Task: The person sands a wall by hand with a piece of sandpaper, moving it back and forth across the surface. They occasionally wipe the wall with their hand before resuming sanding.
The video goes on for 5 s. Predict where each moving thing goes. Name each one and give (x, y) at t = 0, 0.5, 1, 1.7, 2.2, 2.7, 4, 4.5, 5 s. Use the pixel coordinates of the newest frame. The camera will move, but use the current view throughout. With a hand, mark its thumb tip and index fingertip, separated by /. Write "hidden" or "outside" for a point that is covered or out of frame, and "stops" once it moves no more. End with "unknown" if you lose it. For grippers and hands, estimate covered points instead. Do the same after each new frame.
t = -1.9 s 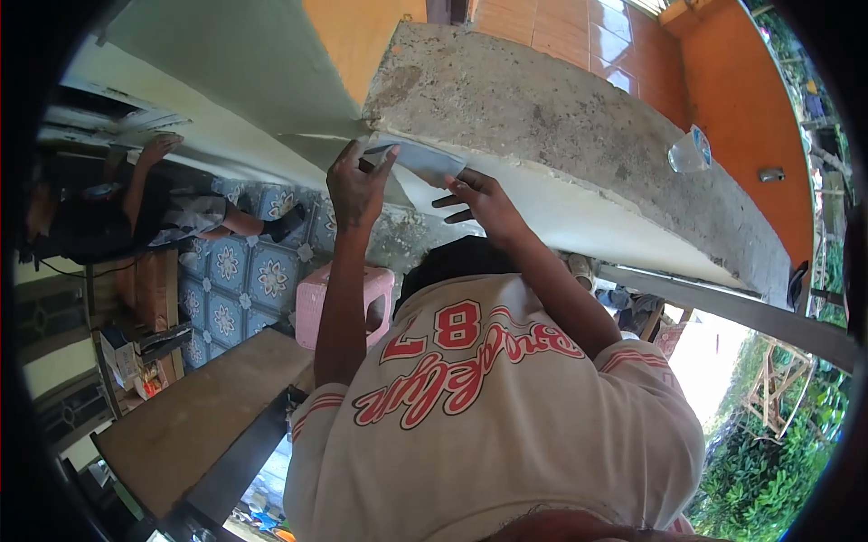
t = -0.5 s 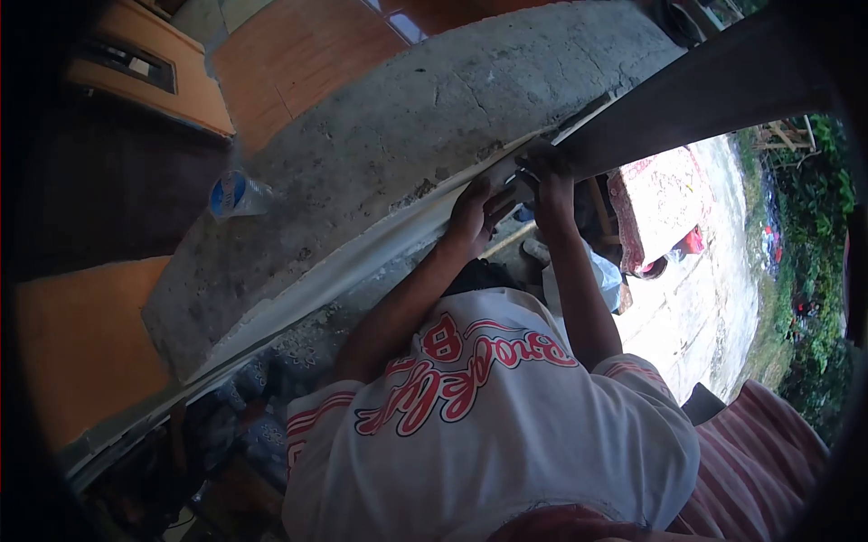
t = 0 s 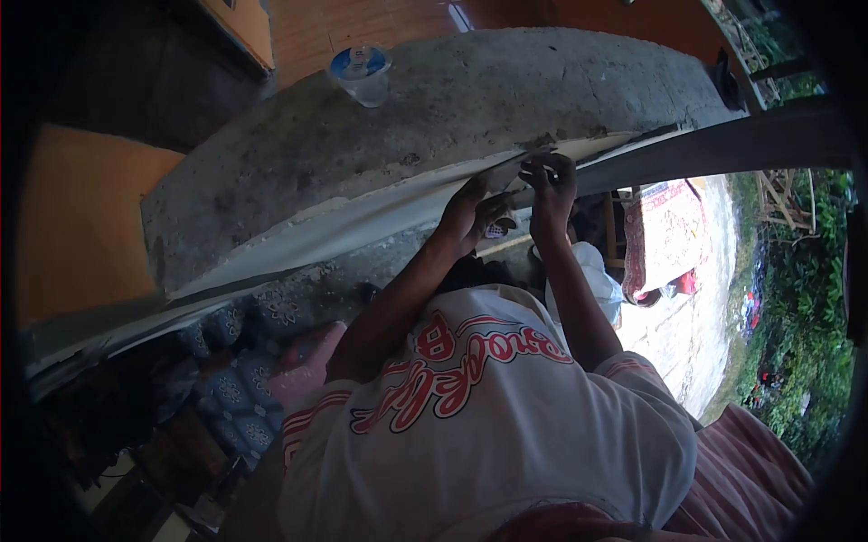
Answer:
flat gray rectangular sanding/smoothing sheet: (507, 175) (253, 271) (218, 282) (521, 174) (567, 158) (345, 229) (491, 179) (552, 161) (315, 243)
left hand: (483, 178)/(496, 172) (230, 283)/(243, 279) (193, 295)/(187, 288) (509, 188)/(500, 174) (559, 170)/(552, 175) (327, 242)/(337, 239) (486, 190)/(471, 181) (532, 170)/(523, 174) (297, 254)/(302, 251)
right hand: (536, 162)/(544, 156) (261, 275)/(267, 268) (231, 280)/(235, 278) (530, 170)/(521, 170) (593, 158)/(591, 151) (364, 230)/(376, 227) (515, 176)/(504, 171) (582, 154)/(584, 146) (329, 244)/(337, 239)

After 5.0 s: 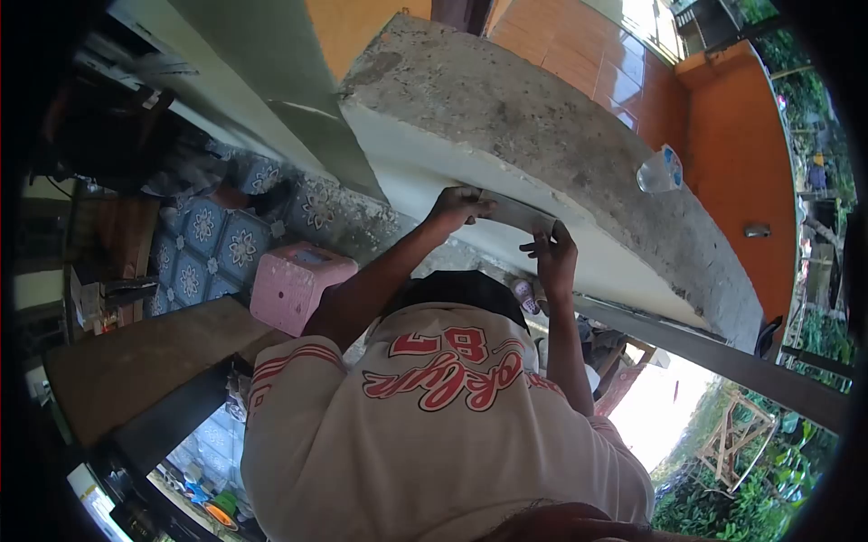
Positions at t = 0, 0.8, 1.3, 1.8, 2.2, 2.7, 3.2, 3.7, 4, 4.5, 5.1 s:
flat gray rectangular sanding/smoothing sheet: (518, 214) (462, 167) (660, 302) (667, 301) (535, 215) (383, 134) (578, 240) (687, 321) (680, 306) (505, 206) (445, 192)
left hand: (494, 205)/(489, 205) (469, 148)/(454, 138) (652, 305)/(662, 299) (654, 297)/(647, 298) (508, 199)/(499, 208) (371, 125)/(358, 110) (578, 237)/(573, 223) (676, 323)/(667, 315) (661, 303)/(655, 305) (486, 202)/(486, 199) (435, 181)/(426, 173)
right hand: (537, 228)/(539, 229) (470, 183)/(458, 185) (658, 304)/(653, 295) (681, 310)/(682, 306) (549, 226)/(550, 220) (393, 149)/(386, 148) (572, 240)/(559, 232) (699, 330)/(695, 328) (692, 315)/(690, 316) (520, 223)/(528, 220) (459, 201)/(454, 198)

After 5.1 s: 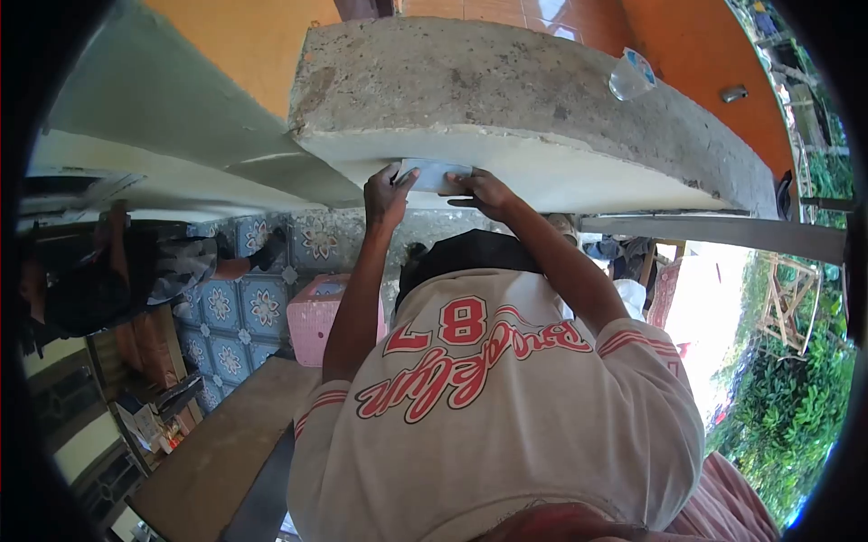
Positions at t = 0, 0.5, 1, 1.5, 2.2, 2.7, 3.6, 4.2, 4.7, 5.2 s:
flat gray rectangular sanding/smoothing sheet: (434, 176) (584, 191) (660, 196) (482, 180) (414, 158) (591, 189) (613, 189) (346, 173) (470, 160) (657, 202)
left hand: (421, 170)/(408, 166) (580, 187)/(565, 187) (651, 193)/(640, 202) (459, 172)/(458, 178) (411, 158)/(396, 147) (605, 196)/(586, 186) (597, 187)/(592, 185) (323, 170)/(320, 164) (477, 158)/(462, 146) (661, 204)/(650, 202)
right hand: (451, 179)/(445, 178) (596, 195)/(589, 190) (675, 202)/(666, 197) (504, 179)/(495, 174) (420, 171)/(411, 171) (588, 190)/(582, 184) (635, 189)/(632, 187) (368, 182)/(363, 181) (465, 168)/(454, 164) (652, 206)/(646, 199)

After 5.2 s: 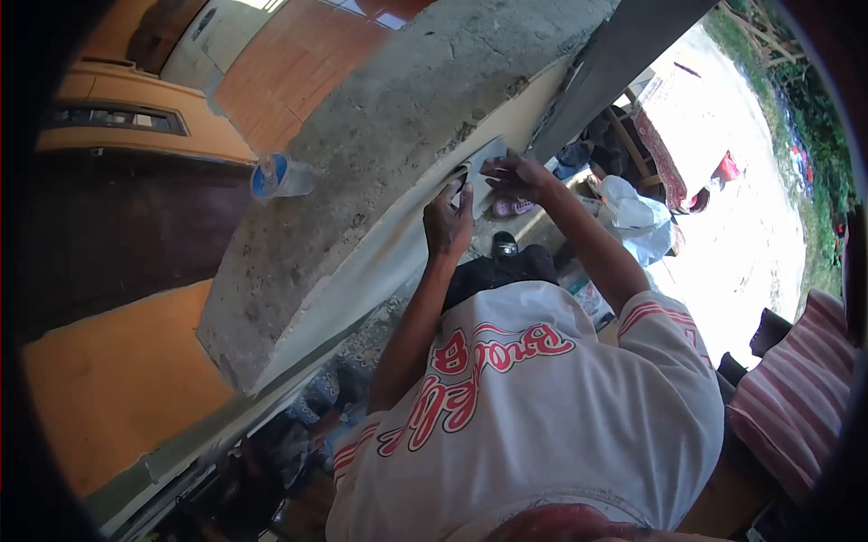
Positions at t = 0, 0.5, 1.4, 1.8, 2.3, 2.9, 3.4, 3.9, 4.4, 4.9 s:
flat gray rectangular sanding/smoothing sheet: (481, 165) (493, 150) (296, 364) (291, 358) (451, 185) (482, 150) (318, 341) (319, 324) (473, 162) (525, 117)
left hand: (467, 186)/(464, 187) (493, 174)/(491, 170) (288, 380)/(289, 372) (287, 370)/(281, 361) (441, 200)/(436, 191) (462, 179)/(472, 176) (298, 357)/(305, 344) (299, 340)/(295, 329) (463, 182)/(460, 195) (519, 135)/(519, 145)
right hand: (492, 162)/(483, 162) (507, 137)/(510, 126) (305, 359)/(307, 352) (299, 357)/(300, 356) (461, 181)/(453, 183) (497, 140)/(501, 134) (326, 339)/(334, 334) (334, 312)/(335, 313) (495, 149)/(487, 149) (550, 106)/(548, 96)

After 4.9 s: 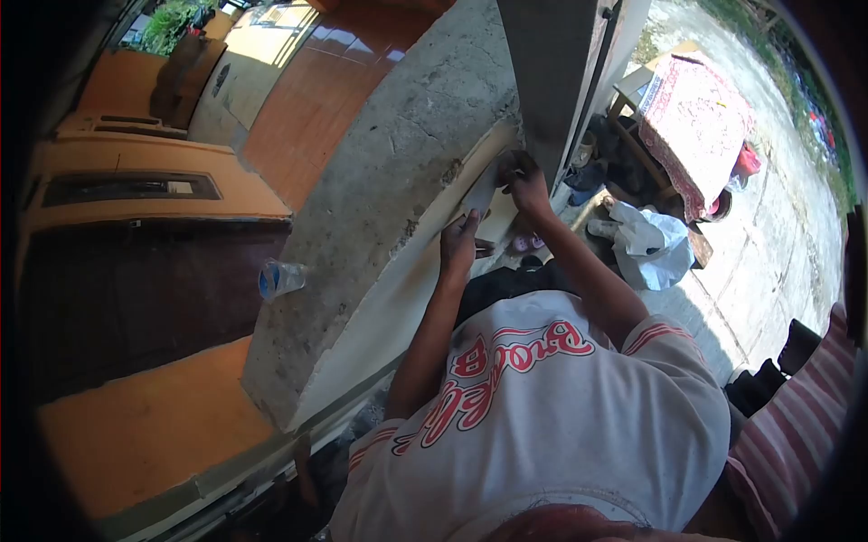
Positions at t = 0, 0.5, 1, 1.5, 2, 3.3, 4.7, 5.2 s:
flat gray rectangular sanding/smoothing sheet: (481, 187) (472, 218) (393, 307) (335, 404) (360, 347) (318, 407) (474, 215) (439, 265)
left hand: (474, 210)/(483, 214) (464, 247)/(471, 248) (396, 323)/(406, 314) (325, 411)/(327, 406) (349, 360)/(347, 360) (309, 412)/(307, 409) (449, 281)/(442, 274) (384, 291)/(362, 259)
right hand: (505, 169)/(505, 157) (487, 200)/(487, 191) (390, 301)/(396, 293) (342, 399)/(350, 395) (369, 338)/(369, 336) (321, 408)/(328, 406) (473, 209)/(472, 204) (437, 259)/(439, 249)

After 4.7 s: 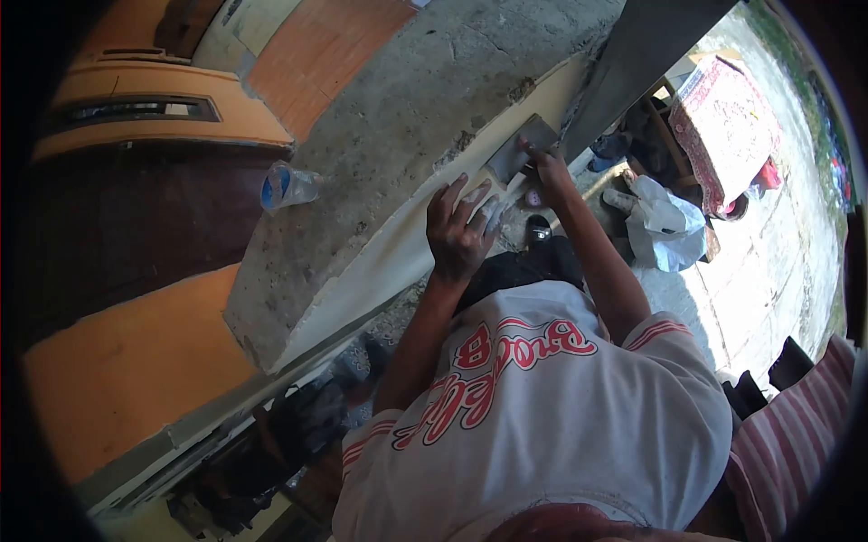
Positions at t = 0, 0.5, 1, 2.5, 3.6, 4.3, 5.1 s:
flat gray rectangular sanding/smoothing sheet: (521, 148) (471, 197) (504, 226) (505, 168) (467, 208) (406, 274) (534, 141)
left hand: (498, 209)/(491, 200) (416, 212)/(403, 166) (412, 213)/(395, 175) (420, 206)/(386, 163) (425, 218)/(385, 194) (384, 289)/(395, 277) (532, 140)/(518, 133)
right hand: (523, 141)/(519, 137) (473, 189)/(473, 179) (503, 230)/(507, 212) (501, 134)/(476, 128) (455, 178)/(433, 178) (418, 261)/(417, 254) (547, 137)/(541, 132)

